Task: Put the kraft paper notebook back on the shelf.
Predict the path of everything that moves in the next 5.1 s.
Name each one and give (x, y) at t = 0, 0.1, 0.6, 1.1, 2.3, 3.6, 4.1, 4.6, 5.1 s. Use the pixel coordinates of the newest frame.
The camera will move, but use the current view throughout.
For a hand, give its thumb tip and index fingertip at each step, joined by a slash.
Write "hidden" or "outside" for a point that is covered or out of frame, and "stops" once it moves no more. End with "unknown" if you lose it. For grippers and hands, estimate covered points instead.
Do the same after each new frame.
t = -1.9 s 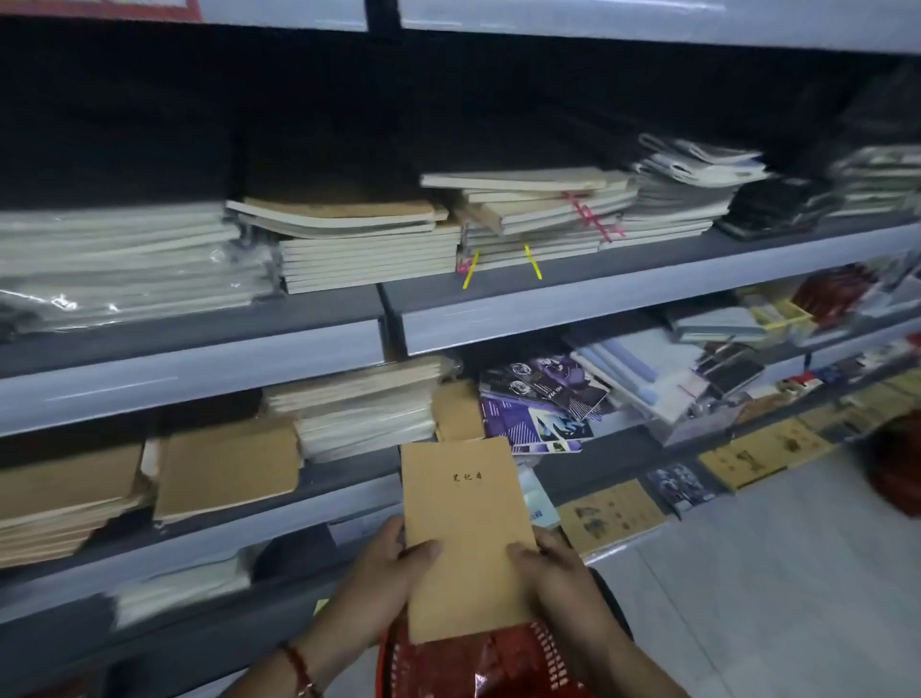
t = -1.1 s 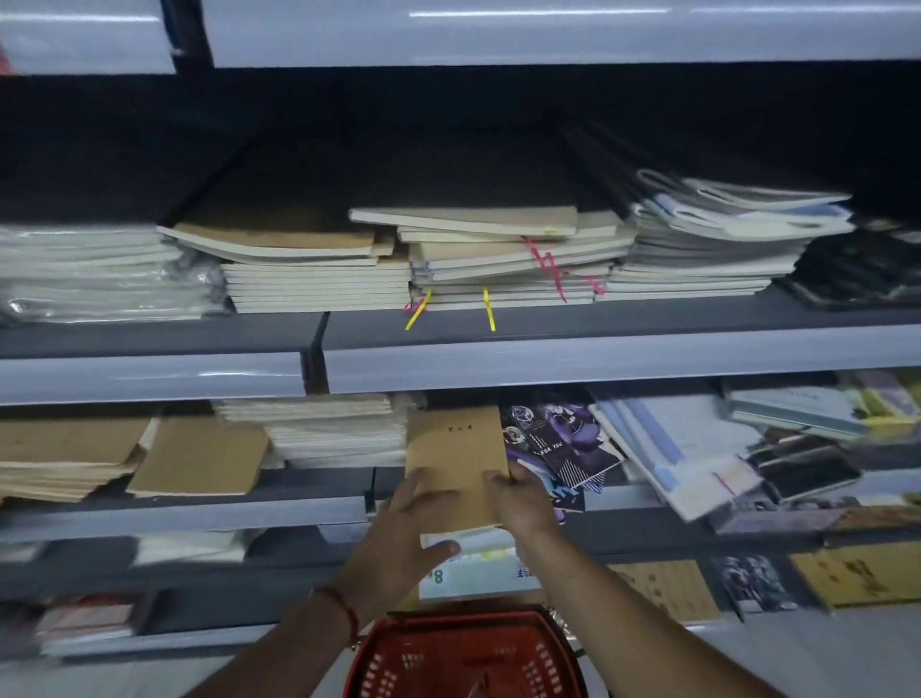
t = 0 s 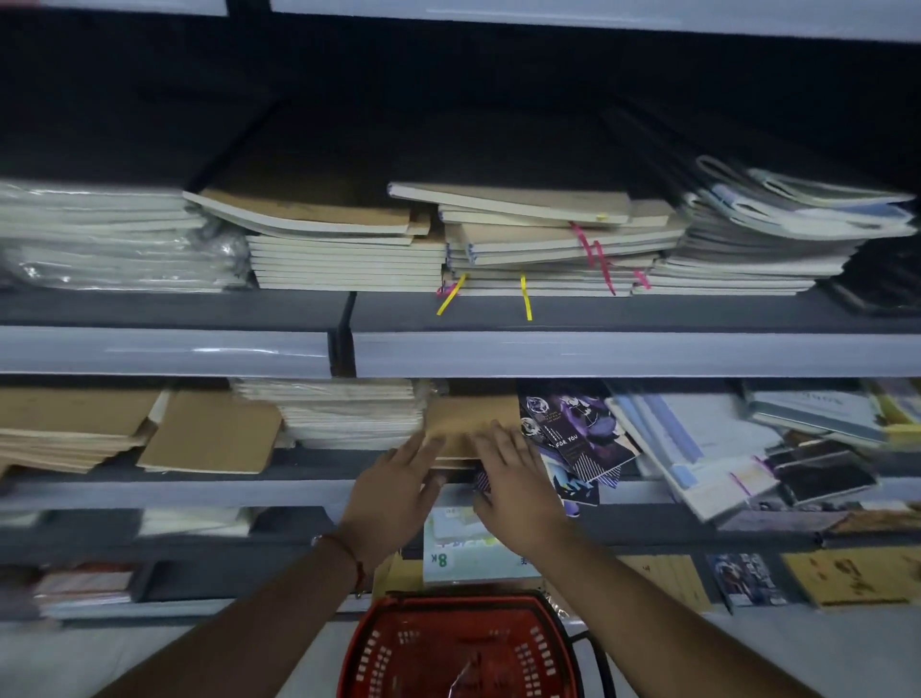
kraft paper notebook: (214, 429) (214, 429) (214, 429) (219, 424) (176, 482) (488, 484) (473, 451) (475, 423) (473, 419)
left hand: (442, 474)/(442, 430) (426, 485)/(426, 440) (213, 507)/(198, 475) (150, 451)/(149, 445) (123, 477)/(127, 466) (467, 582)/(477, 506) (452, 530)/(458, 497) (464, 475)/(466, 420) (451, 482)/(456, 438)
right hand: (476, 486)/(474, 426) (474, 495)/(465, 437) (345, 501)/(344, 471) (237, 443)/(255, 458) (227, 522)/(236, 479) (525, 494)/(515, 493) (491, 533)/(487, 494) (500, 467)/(483, 421) (482, 463)/(474, 422)

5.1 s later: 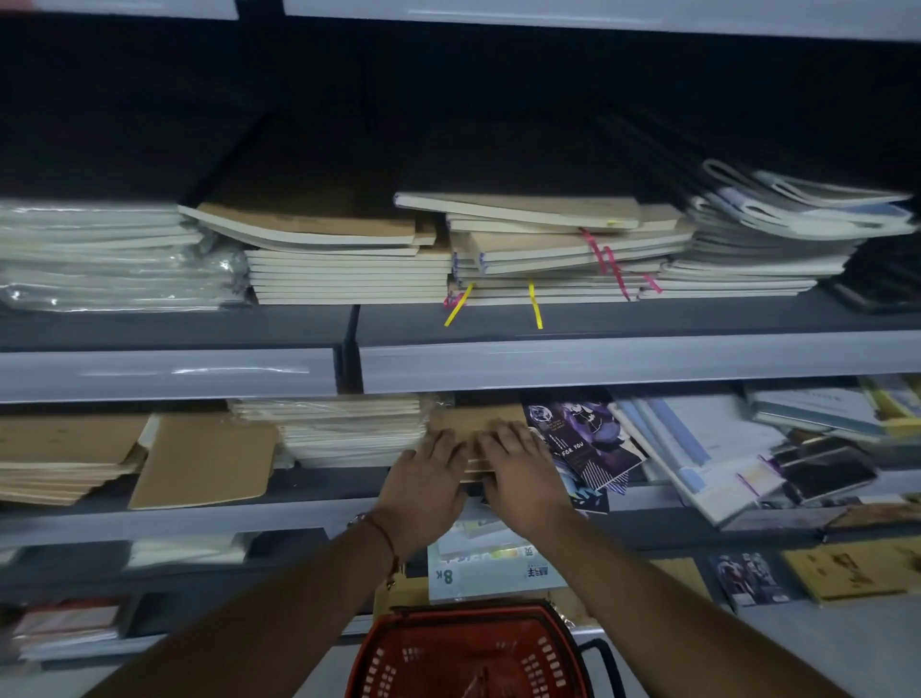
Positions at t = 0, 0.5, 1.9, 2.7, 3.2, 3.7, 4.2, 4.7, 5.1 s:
kraft paper notebook: (206, 458) (206, 458) (176, 527) (395, 558) (489, 505) (483, 470) (479, 439) stops
left hand: (458, 496)/(461, 450) (245, 507)/(249, 483) (126, 576)/(116, 523) (362, 585)/(361, 524) (460, 529)/(458, 473) (466, 536)/(475, 479) (455, 481)/(458, 438) (377, 513)/(375, 481) (246, 546)/(243, 483)
right hand: (489, 475)/(479, 433) (341, 508)/(334, 488) (232, 545)/(239, 510) (443, 603)/(445, 555) (538, 540)/(539, 504) (525, 486)/(507, 457) (495, 499)/(491, 443) (443, 503)/(427, 459) (307, 494)/(301, 451)

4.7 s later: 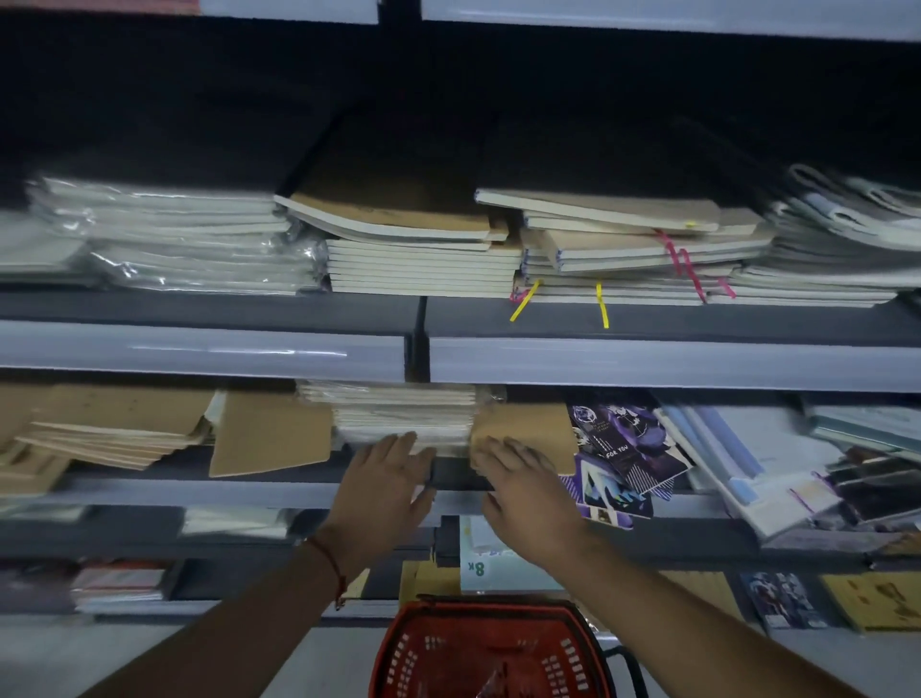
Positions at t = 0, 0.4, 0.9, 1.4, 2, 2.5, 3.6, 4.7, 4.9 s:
kraft paper notebook: (272, 430) (272, 430) (265, 427) (249, 446) (274, 515) (374, 544) (538, 463) (526, 437) (526, 437)
left hand: (424, 499)/(421, 469) (298, 521)/(297, 461) (244, 481)/(259, 460) (204, 486)/(203, 458) (240, 548)/(219, 490) (339, 582)/(317, 506) (512, 544)/(524, 516) (335, 587)/(326, 530) (204, 658)/(189, 594)
right hand: (489, 494)/(473, 451) (360, 476)/(354, 434) (297, 446)/(303, 443) (290, 460)/(289, 445) (317, 515)/(311, 488) (425, 555)/(412, 518) (578, 481)/(571, 454) (448, 561)/(429, 516) (346, 591)/(337, 533)

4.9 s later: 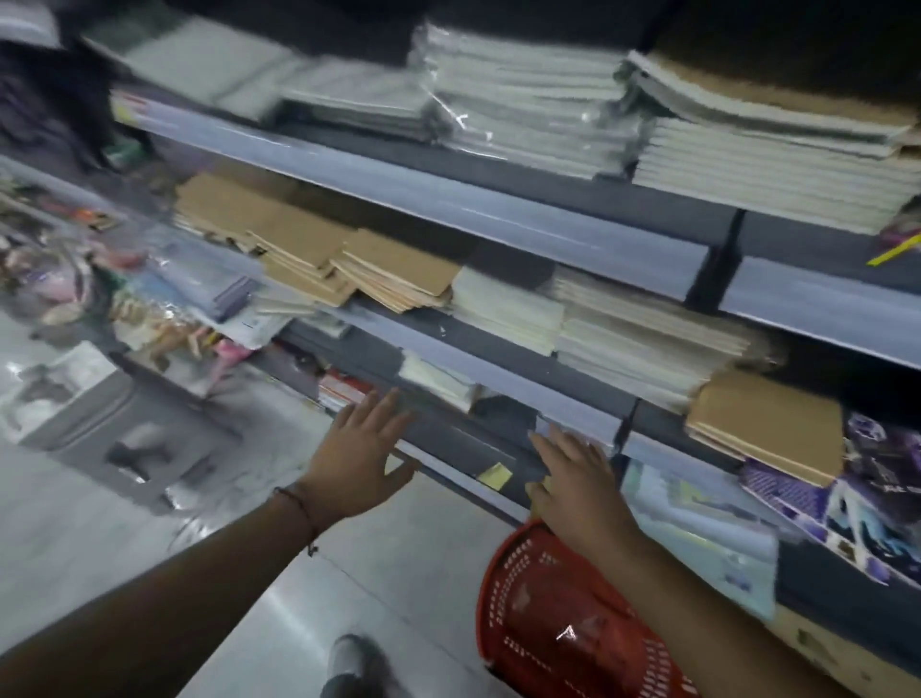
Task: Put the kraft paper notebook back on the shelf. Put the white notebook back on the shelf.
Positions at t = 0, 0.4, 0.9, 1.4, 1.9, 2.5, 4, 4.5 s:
white spiral notebook in plastic wrap: hidden (296, 303) (296, 303) (296, 303) (296, 303) (298, 297) (314, 358) (365, 373)
left hand: (417, 464)/(413, 415) (193, 428)/(202, 383) (152, 384)/(156, 343) (193, 336)/(201, 304) (265, 333)/(272, 305) (284, 320)/(284, 302) (297, 372)/(266, 346) (348, 385)/(343, 369)
right hand: (528, 473)/(531, 423) (335, 439)/(352, 393) (246, 396)/(268, 362) (247, 341)/(267, 315) (284, 336)/(303, 312) (306, 320)/(330, 307) (335, 382)/(348, 367) (383, 397)/(392, 384)

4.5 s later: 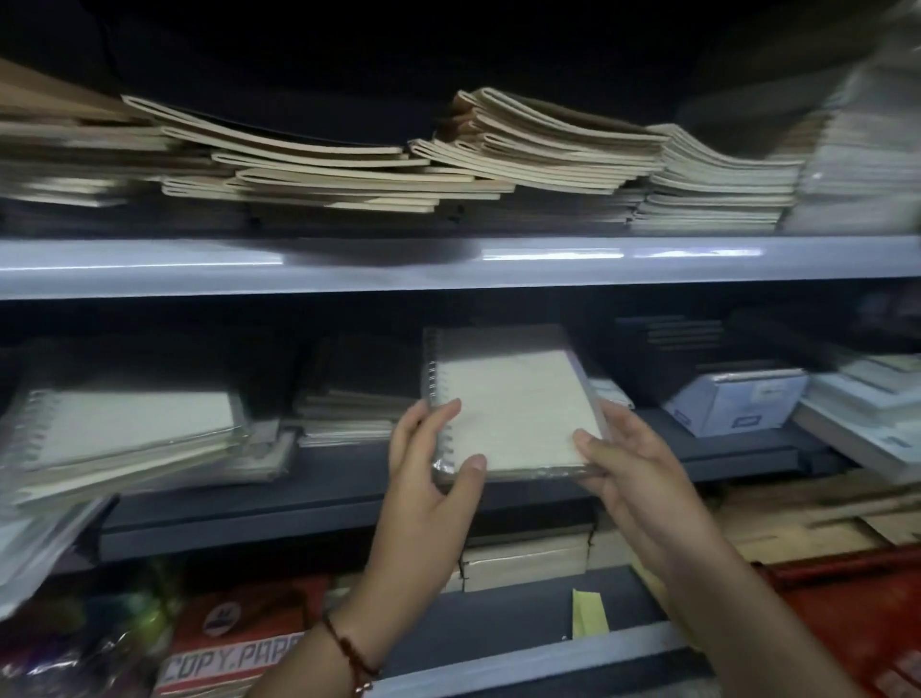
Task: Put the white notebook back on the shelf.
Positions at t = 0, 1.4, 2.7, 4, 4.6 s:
white spiral notebook in plastic wrap: (514, 403) (539, 367) (539, 373) (539, 373) hidden
white spiral notebook in plastic wrap: (132, 417) (132, 417) (139, 415) (332, 433) (522, 384)
left hand: (480, 457)/(475, 409) (530, 391)/(501, 357) (127, 473)/(41, 406) (284, 516)/(254, 448) (492, 460)/(495, 429)
right hand: (574, 434)/(572, 402) (566, 397)/(566, 370) (204, 405)/(235, 415) (408, 478)/(424, 441) (591, 425)/(605, 405)

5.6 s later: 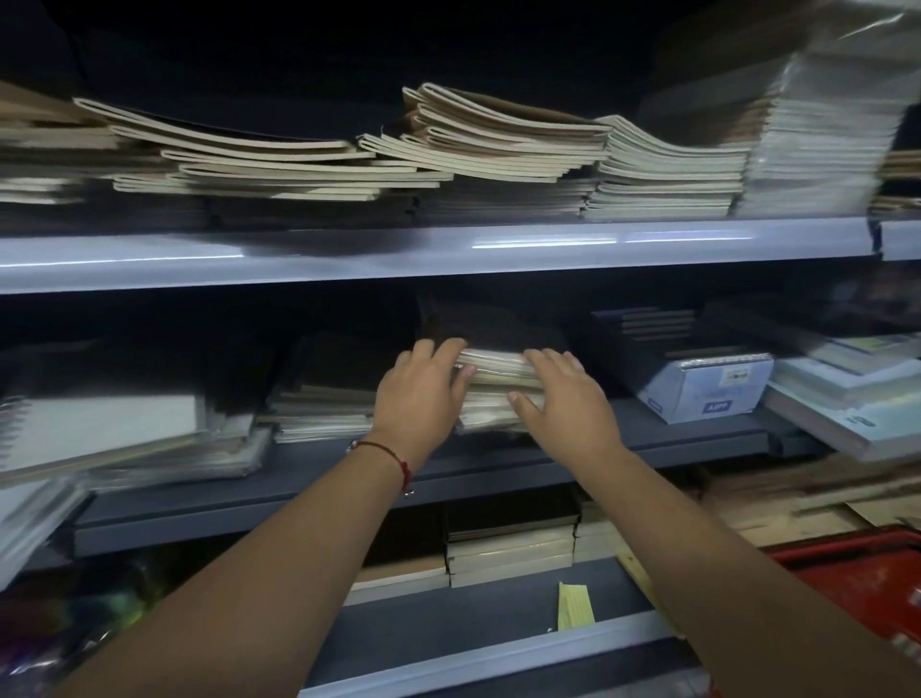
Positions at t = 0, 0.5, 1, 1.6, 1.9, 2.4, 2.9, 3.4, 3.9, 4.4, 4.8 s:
white spiral notebook in plastic wrap: (98, 423) (98, 423) (98, 423) (93, 422) (116, 433) (295, 409) (433, 360) (502, 352) stops
left hand: (469, 365)/(459, 340) (388, 409)/(375, 361) (30, 436)/(10, 406) (15, 449)/outside (39, 472)/(27, 443) (231, 462)/(206, 407) (378, 400)/(335, 341) (486, 395)/(444, 343) (479, 355)/(450, 369) (470, 357)/(435, 352) (458, 376)/(457, 386)
right hand: (512, 393)/(529, 352) (454, 390)/(466, 346) (224, 404)/(242, 387) (168, 433)/(213, 405) (201, 449)/(226, 419) (392, 437)/(401, 392) (520, 405)/(516, 366) (583, 353)/(581, 344) (535, 360)/(537, 345) (523, 356)/(540, 346) (518, 379)/(541, 343)

